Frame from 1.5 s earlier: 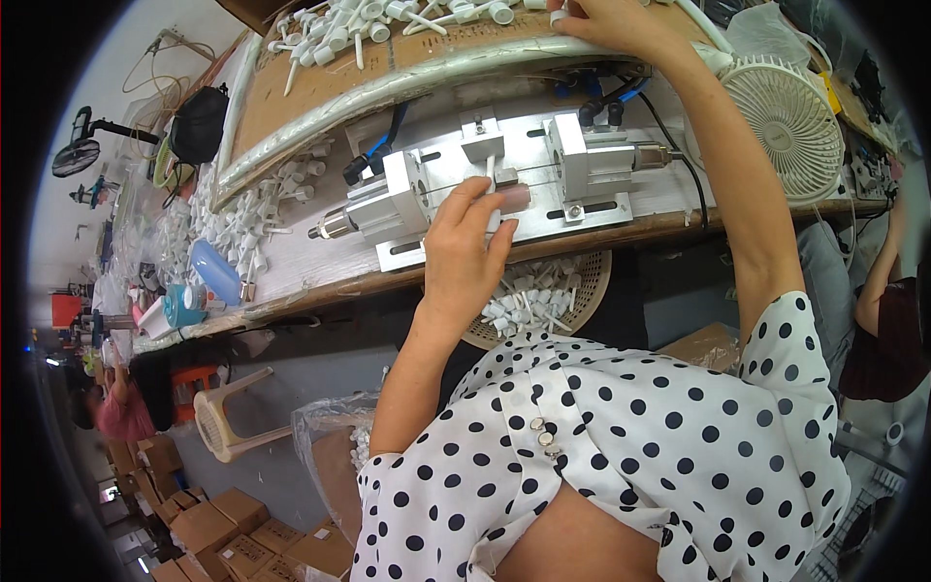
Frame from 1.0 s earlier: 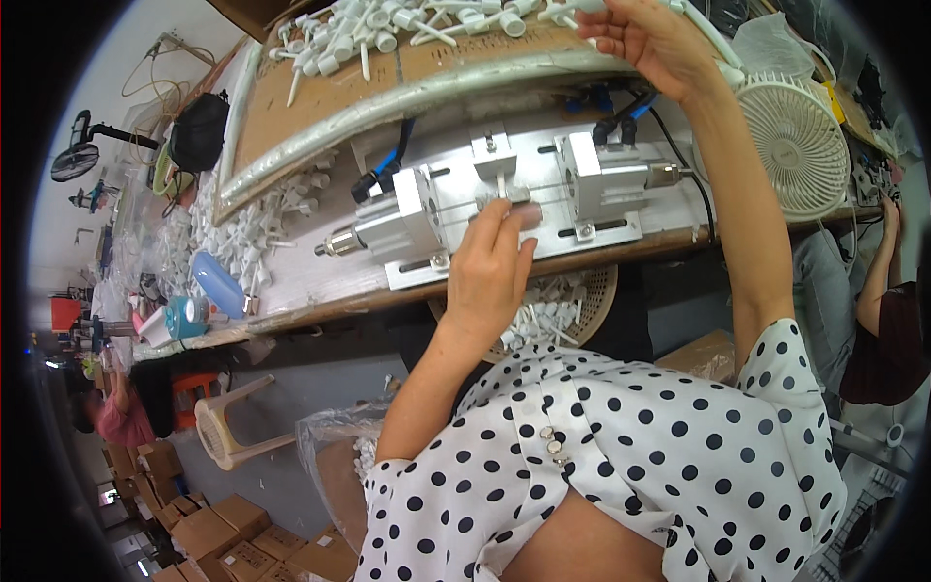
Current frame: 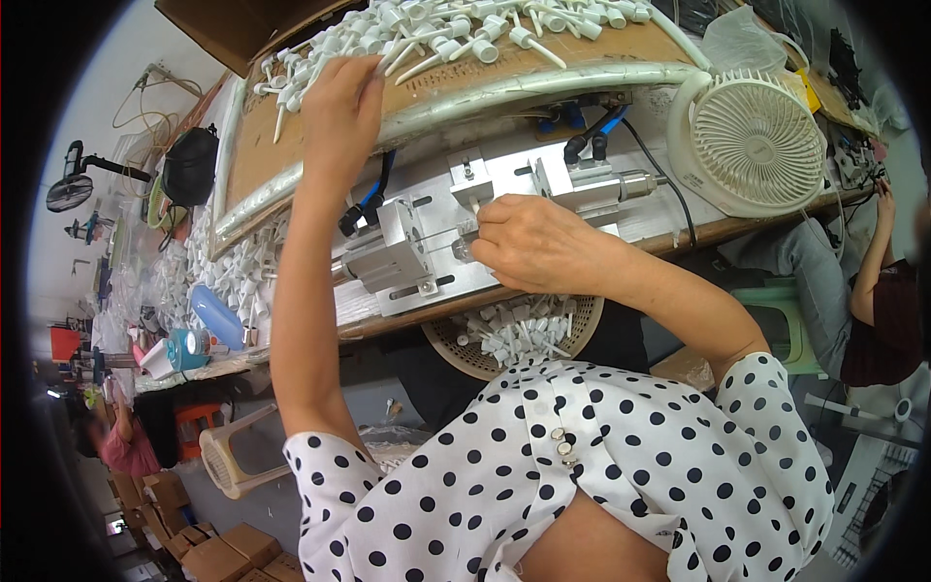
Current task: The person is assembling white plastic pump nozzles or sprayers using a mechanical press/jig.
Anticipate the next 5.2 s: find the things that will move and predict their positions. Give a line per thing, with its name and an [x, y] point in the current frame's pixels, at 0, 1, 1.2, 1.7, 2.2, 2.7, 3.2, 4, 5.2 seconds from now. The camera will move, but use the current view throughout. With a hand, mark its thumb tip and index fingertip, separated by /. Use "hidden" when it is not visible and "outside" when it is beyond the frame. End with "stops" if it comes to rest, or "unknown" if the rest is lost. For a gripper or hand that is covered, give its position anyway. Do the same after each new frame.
white plastic nozzle: [387, 61] [460, 264] [453, 266] [454, 287] [479, 230] [478, 207] [467, 353] hidden hidden
white plastic nozzle: hidden [532, 141] [484, 208] [488, 246] hidden hidden hidden hidden hidden
white plastic nozzle: hidden hidden hidden hidden hidden [531, 124] [480, 202] hidden hidden
left hand: [388, 75]/[387, 66] [484, 284]/[470, 265] [480, 286]/[462, 267] [477, 308]/[459, 290] [504, 275]/[490, 255] [512, 255]/[500, 236] [485, 371]/[476, 360] [434, 331]/[417, 309] [344, 296]/[343, 285]
right hand: [498, 255]/[506, 251] [520, 183]/[510, 144] [501, 270]/[489, 245] [482, 220]/[463, 191] [493, 65]/[504, 54] [537, 152]/[530, 126] [493, 263]/[495, 238] [595, 318]/[599, 291] [593, 190]/[584, 167]

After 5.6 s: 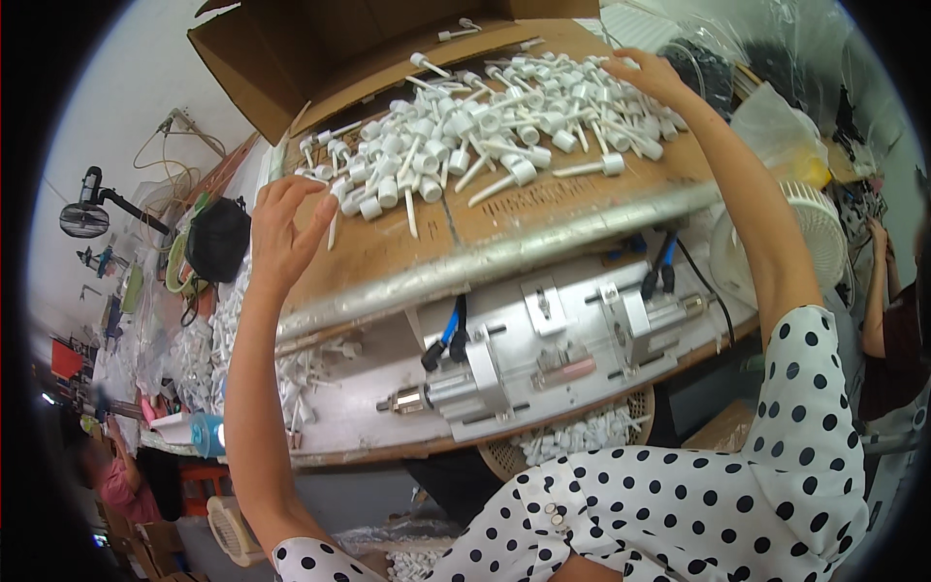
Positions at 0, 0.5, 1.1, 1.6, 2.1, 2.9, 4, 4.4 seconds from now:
pile of white plastic nozzles: [487, 124] [492, 133] [487, 159] stops
white plastic nozzle: hidden hidden hidden [606, 173] [554, 338] hidden hidden hidden
white plastic nozzle: hidden hidden hidden [368, 154] [461, 357] [557, 371] hidden hidden
white plastic nozzle: hidden hidden hidden hidden hidden hidden [507, 198] [504, 364]
left hand: [332, 202]/[322, 187] [414, 142]/[404, 139] [397, 164]/[395, 157] [370, 180]/[360, 171] [456, 374]/[447, 340] [571, 401]/[566, 378] [511, 210]/[492, 196] [514, 389]/[495, 347]
right hand: [602, 70]/[617, 56] [558, 98]/[552, 91] [560, 125]/[553, 120] [614, 180]/[603, 165] [574, 395]/[568, 389] [598, 177]/[597, 166] [562, 398]/[569, 380] [558, 381]/[554, 358]

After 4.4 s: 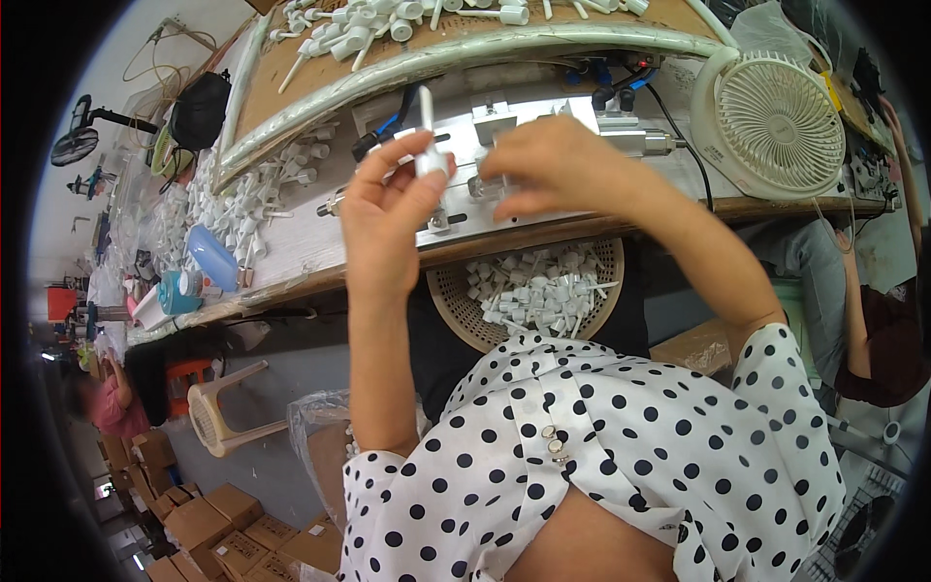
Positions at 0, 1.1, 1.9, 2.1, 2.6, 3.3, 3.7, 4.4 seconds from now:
white plastic nozzle: [429, 145] [510, 193] hidden hidden hidden hidden hidden hidden
white plastic nozzle: hidden [579, 116] [491, 140] [520, 203] hidden hidden hidden hidden
white plastic nozzle: hidden hidden [373, 38] [423, 111] [494, 153] hidden hidden hidden
white plastic nozzle: hidden hidden hidden hidden [497, 4] [499, 148] [506, 190] hidden
white plastic nozzle: hidden hidden hidden hidden hidden hidden [370, 104] [497, 152]
left hand: [440, 176]/[426, 135] [510, 140]/[497, 114] [366, 25]/[375, 23] [432, 133]/[426, 106] [527, 205]/[517, 178] [400, 28]/[387, 26] [370, 86]/[376, 85] [528, 193]/[513, 173]
right hand: [502, 194]/[497, 166] [569, 139]/[581, 118] [496, 205]/[504, 172] [500, 27]/[503, 13] [505, 20]/[504, 16] [511, 215]/[520, 193] [506, 125]/[508, 96] [575, 4]/[576, 2]

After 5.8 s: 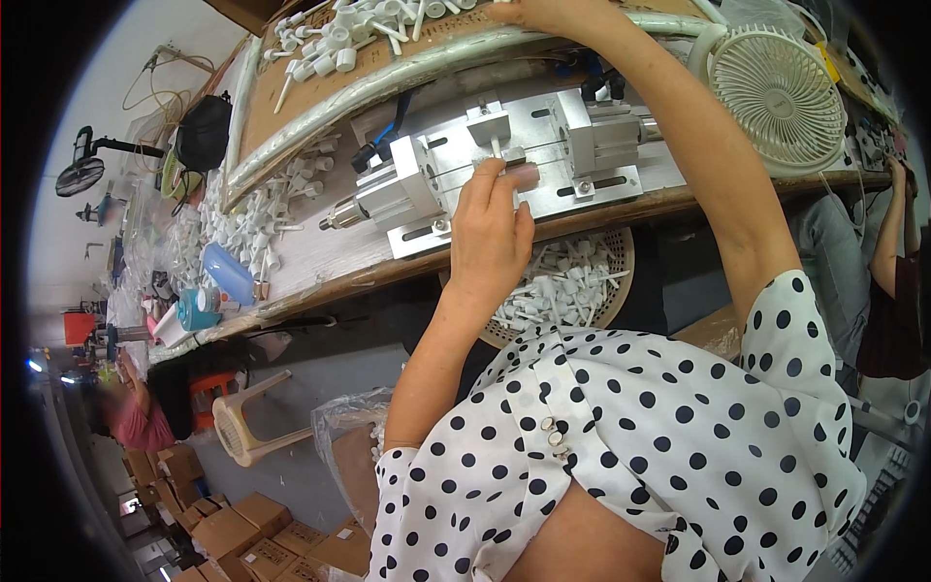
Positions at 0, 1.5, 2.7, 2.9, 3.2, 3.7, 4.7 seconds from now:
white plastic nozzle: hidden hidden [495, 150] [499, 179] [499, 179] hidden hidden
white plastic nozzle: hidden hidden [359, 50] [347, 90] [488, 190] [494, 150] hidden
white plastic nozzle: hidden hidden hidden hidden hidden [549, 35] [502, 196]
left hand: [521, 204]/[516, 180] [495, 187]/[485, 167] [357, 57]/[353, 47] [344, 81]/[351, 76] [494, 200]/[487, 175] [522, 196]/[512, 176] [358, 83]/[342, 69]
right hand: [498, 9]/[530, 1] [519, 2]/outside [515, 208]/[519, 195] [503, 173]/[498, 158] outside [566, 45]/[555, 33] [549, 69]/[529, 48]

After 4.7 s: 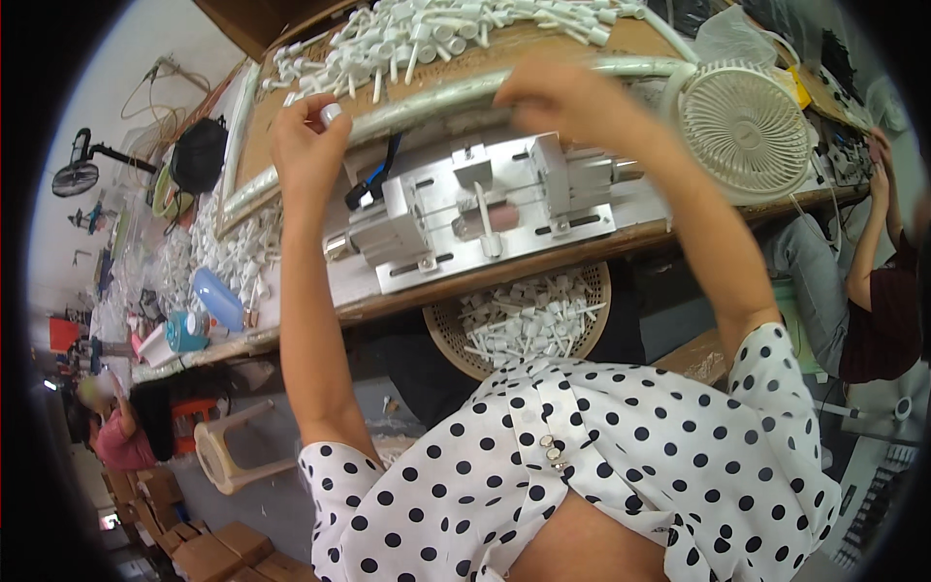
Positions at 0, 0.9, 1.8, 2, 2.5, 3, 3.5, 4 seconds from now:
white plastic nozzle: [330, 115] [490, 232] hidden hidden hidden hidden hidden hidden
white plastic nozzle: hidden [531, 198] [509, 259] hidden hidden hidden hidden hidden
white plastic nozzle: hidden hidden [321, 115] [348, 178] [482, 188] [530, 265] hidden hidden
white plastic nozzle: hidden hidden hidden [579, 35] [562, 121] [486, 192] [486, 214] hidden
white plastic nozzle: hidden hidden hidden hidden hidden hidden [353, 104] [486, 192]
left hand: [356, 115]/[341, 99] [375, 112]/[371, 98] [337, 119]/[326, 115] [381, 179]/[362, 171] [509, 237]/[498, 216] [364, 47]/[335, 73] [347, 108]/[347, 97] [490, 251]/[502, 220]
right hand: [535, 110]/[518, 89] [517, 221]/[527, 181] [585, 30]/[584, 20] [580, 42]/[577, 30] [552, 153]/[562, 120] [503, 258]/[510, 227] [483, 225]/[481, 191] [584, 29]/[583, 11]

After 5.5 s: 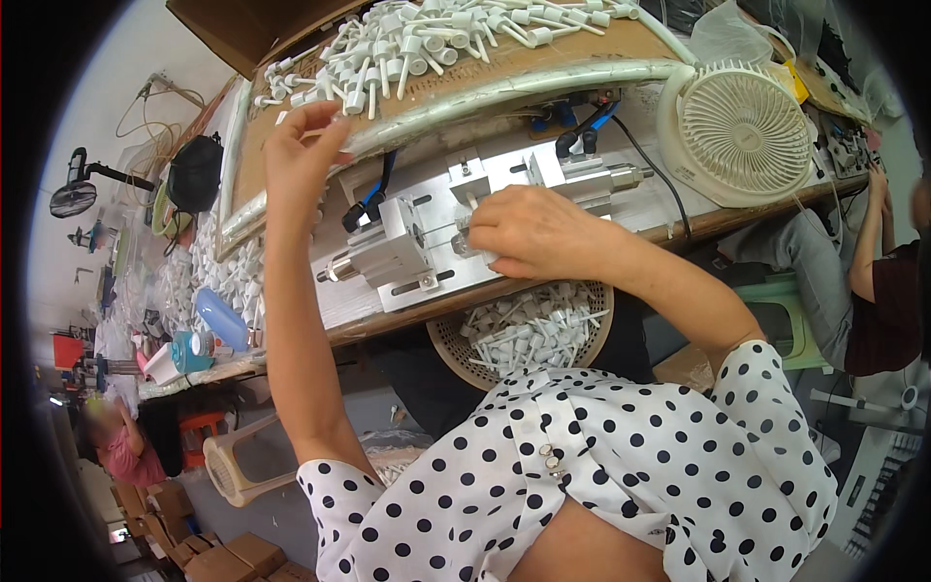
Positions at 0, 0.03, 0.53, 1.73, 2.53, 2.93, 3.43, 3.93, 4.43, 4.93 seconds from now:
white plastic nozzle: [474, 204] [476, 205] [511, 288] hidden hidden hidden hidden hidden hidden hidden
white plastic nozzle: [340, 131] [350, 142] [480, 197] [504, 290] hidden hidden hidden hidden hidden hidden
white plastic nozzle: hidden hidden hidden [483, 204] [502, 262] hidden hidden hidden hidden hidden
white plastic nozzle: hidden hidden hidden [355, 103] [456, 245] [474, 201] [491, 246] hidden hidden hidden
white plastic nozzle: hidden hidden hidden hidden hidden [528, 53] [512, 182] [475, 201] hidden hidden
white plastic nozzle: hidden hidden hidden hidden hidden hidden hidden hidden [434, 227] [477, 208]
left hand: [345, 117]/[343, 107] [355, 129]/[351, 115] [498, 248]/[491, 221] [366, 102]/[354, 98] [474, 260]/[462, 241] [508, 242]/[497, 230] [405, 96]/[403, 83] [357, 77]/[361, 71] [445, 231]/[430, 214] [504, 253]/[497, 223]
right hand: [495, 258]/[490, 243] [496, 261]/[488, 244] [541, 29]/[560, 27] [510, 260]/[500, 239] [514, 19]/[522, 12] [534, 52]/[545, 49] [515, 199]/[514, 170] [497, 264]/[492, 242] [523, 13]/[524, 12] [533, 44]/[557, 46]

